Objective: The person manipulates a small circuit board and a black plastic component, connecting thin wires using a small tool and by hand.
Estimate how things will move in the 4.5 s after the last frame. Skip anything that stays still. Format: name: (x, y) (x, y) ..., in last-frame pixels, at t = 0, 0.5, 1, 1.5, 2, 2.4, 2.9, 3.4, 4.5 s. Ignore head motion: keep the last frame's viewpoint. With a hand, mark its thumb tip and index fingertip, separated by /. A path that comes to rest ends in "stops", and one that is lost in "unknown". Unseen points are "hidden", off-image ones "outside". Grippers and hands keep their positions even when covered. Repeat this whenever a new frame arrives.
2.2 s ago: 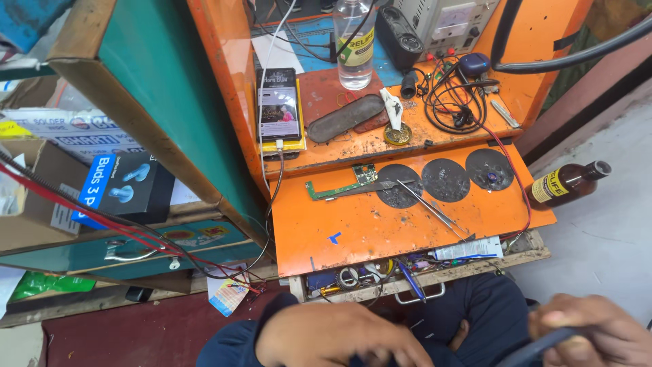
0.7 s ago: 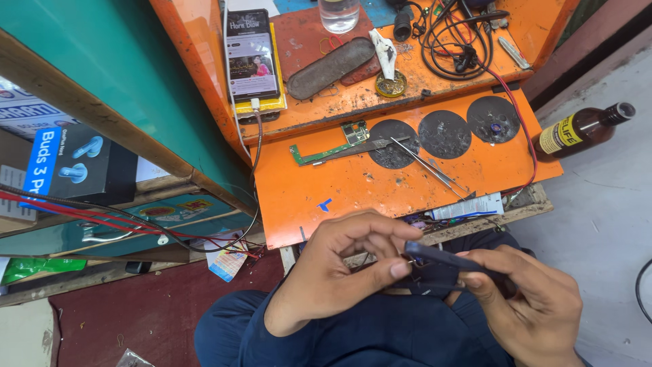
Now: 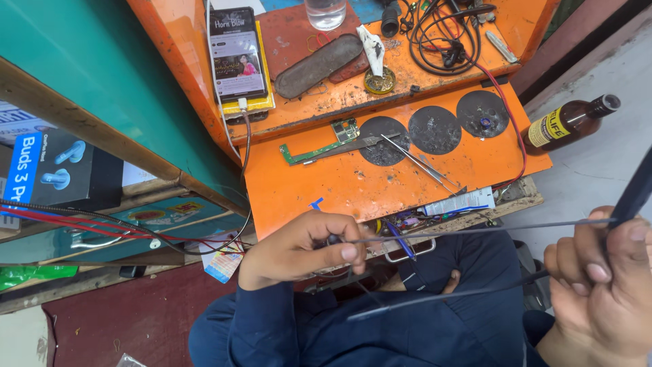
dark blue neckband earphones: (634, 194) (555, 273) (510, 213) (428, 239) (414, 245) (413, 245) (413, 247) (408, 250) (398, 243)
left hand: (353, 254)/(359, 265) (352, 271)/(367, 245) (330, 279)/(360, 277) (407, 275)/(420, 238) (407, 270)/(420, 254) (408, 270)/(418, 257) (412, 278)/(429, 259) (407, 283)/(426, 262) (399, 273)/(417, 256)
right hand: (632, 235)/(588, 237) (637, 246)/(626, 256) (529, 259)/(493, 248) (452, 278)/(421, 273) (438, 283)/(412, 281) (435, 281)/(410, 281) (432, 282)/(406, 281) (430, 286)/(402, 259) (428, 289)/(404, 307)

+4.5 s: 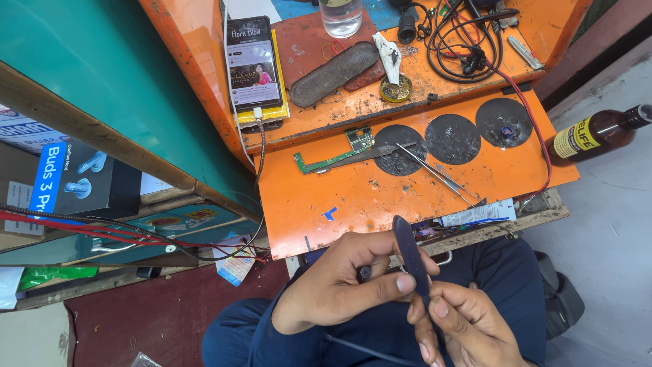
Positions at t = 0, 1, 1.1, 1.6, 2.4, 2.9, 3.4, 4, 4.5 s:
left hand: (412, 288)/(430, 271) (403, 259)/(405, 265) stops
right hand: (441, 303)/(416, 321) (435, 298)/(410, 317) (435, 298)/(410, 316) (436, 297)/(411, 315) (432, 296)/(409, 310) stops

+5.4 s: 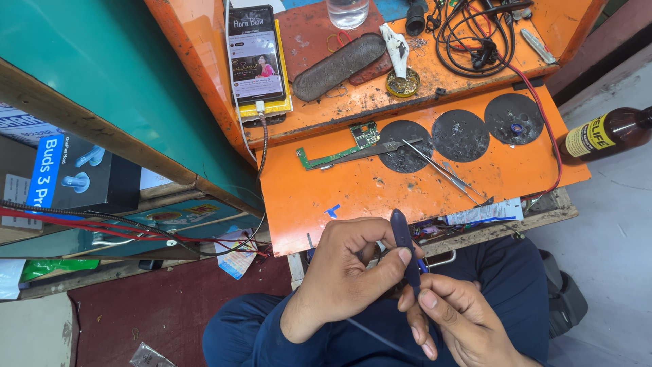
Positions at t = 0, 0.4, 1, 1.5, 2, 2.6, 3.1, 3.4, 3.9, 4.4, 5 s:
dark blue neckband earphones: (405, 249) (405, 248) (405, 247) (405, 247) (405, 248) (406, 244) (399, 258) (416, 297) (420, 295) (407, 285) (416, 278)
metal tweezers: (439, 167) (439, 167) (439, 167) (439, 167) (439, 167) (439, 167) (439, 167) (438, 167) (463, 137) stops
left hand: (404, 254)/(408, 259) (403, 254)/(405, 259) (404, 252)/(408, 258) (404, 252)/(408, 258) (405, 252)/(409, 257) (406, 256)/(419, 234) (397, 268)/(395, 259) (413, 315)/(405, 303) (414, 317)/(407, 300) (402, 296)/(404, 285) (411, 290)/(412, 283)
right hand: (430, 293)/(406, 308) (429, 292)/(405, 307) (430, 293)/(406, 307) (429, 295)/(407, 308) (429, 294)/(406, 308) (434, 285)/(412, 276) (471, 202)/(479, 193) (463, 188)/(470, 180) (462, 178)/(471, 167) (290, 102)/(305, 40) (264, 44)/(280, 22)

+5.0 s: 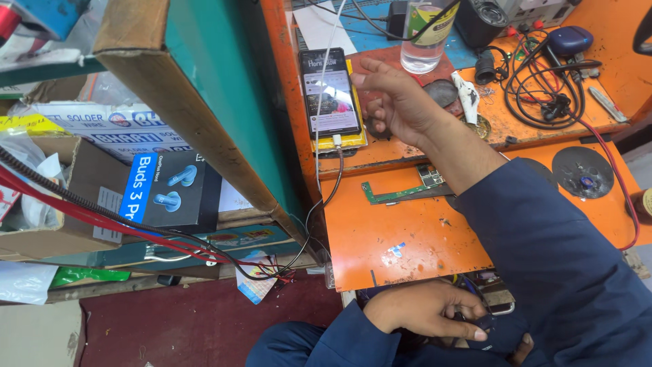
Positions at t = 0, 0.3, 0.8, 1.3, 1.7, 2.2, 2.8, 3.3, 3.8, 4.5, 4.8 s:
dark blue neckband earphones: (481, 323) (479, 321) (479, 320) (478, 321) (494, 319) (495, 282) (493, 283) (496, 294) (495, 302) (500, 314) (502, 317)
small scalpel blade: hidden hidden hidden hidden hidden (517, 237) (531, 273) (526, 278) (514, 292) hidden hidden
left hand: (478, 337)/(474, 328) (478, 337)/(473, 326) (480, 336)/(477, 321) (479, 338)/(479, 324) (491, 341)/(491, 320) (498, 301)/(509, 301) (476, 281)/(496, 304) (480, 292)/(503, 313) (480, 296)/(493, 326) (492, 310)/(496, 331) (495, 315)/(497, 330)
right hand: (361, 81)/(364, 60) (381, 56)/(357, 64) (389, 51)/(360, 61) (386, 53)/(355, 64) (466, 139)/(458, 121) (528, 275)/(530, 249) (548, 280)/(550, 267) (553, 299)/(555, 289) (543, 313)/(540, 298) (528, 319)/(519, 303) (529, 323)/(522, 305)

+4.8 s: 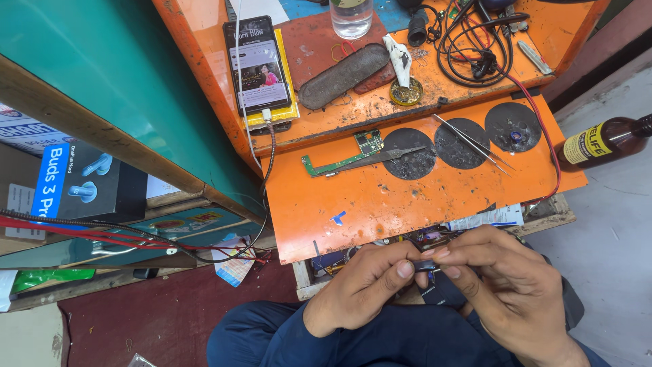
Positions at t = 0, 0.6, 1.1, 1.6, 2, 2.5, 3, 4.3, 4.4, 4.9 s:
dark blue neckband earphones: (423, 266) (423, 275) (424, 278) (426, 281) (426, 279) (419, 270) (417, 262) (423, 277) (424, 278) (430, 282)
left hand: (407, 264)/(420, 279) (413, 277)/(419, 282) (415, 281)/(420, 285) (418, 282)/(424, 286) (417, 280)/(423, 286) (399, 268)/(426, 272) (358, 258)/(428, 256) (418, 279)/(424, 286) (416, 279)/(424, 287) (422, 280)/(425, 292)
right hand: (450, 269)/(441, 252) (451, 274)/(448, 264) (455, 276)/(451, 269) (457, 280)/(451, 272) (456, 279)/(451, 269) (453, 267)/(450, 259) (458, 255)/(453, 248) (456, 274)/(454, 274) (456, 275)/(454, 276) (443, 279)/(450, 278)

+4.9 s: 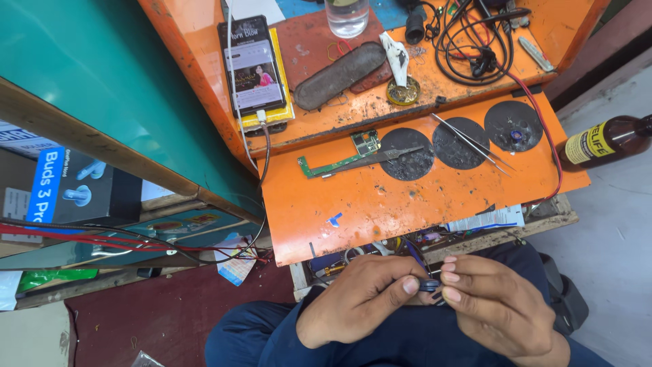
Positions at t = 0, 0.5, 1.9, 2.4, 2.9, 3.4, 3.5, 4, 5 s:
dark blue neckband earphones: (428, 285) (434, 294) (438, 317) (383, 210) (390, 210) (366, 215) (365, 221) (375, 218) (404, 233)
small scalpel blade: (434, 272) hidden (447, 341) (441, 154) (437, 162) stops
dark plastic casing cover: hidden hidden hidden (392, 205) (400, 210) (421, 226) (438, 231) (447, 238) (446, 250)
left hand: (419, 283)/(423, 295) (424, 293)/(426, 300) (430, 303)/(437, 320) (381, 213)/(404, 221) (383, 213)/(402, 222) (357, 203)/(381, 206) (353, 204)/(379, 206) (361, 204)/(390, 205) (407, 229)/(415, 229)
right hand: (442, 282)/(448, 281) (456, 300)/(451, 299) (455, 321)/(459, 316) (455, 172)/(456, 162) (397, 226)/(403, 199) (439, 228)/(445, 210) (459, 226)/(461, 207) (427, 240)/(428, 219) (411, 242)/(419, 232)

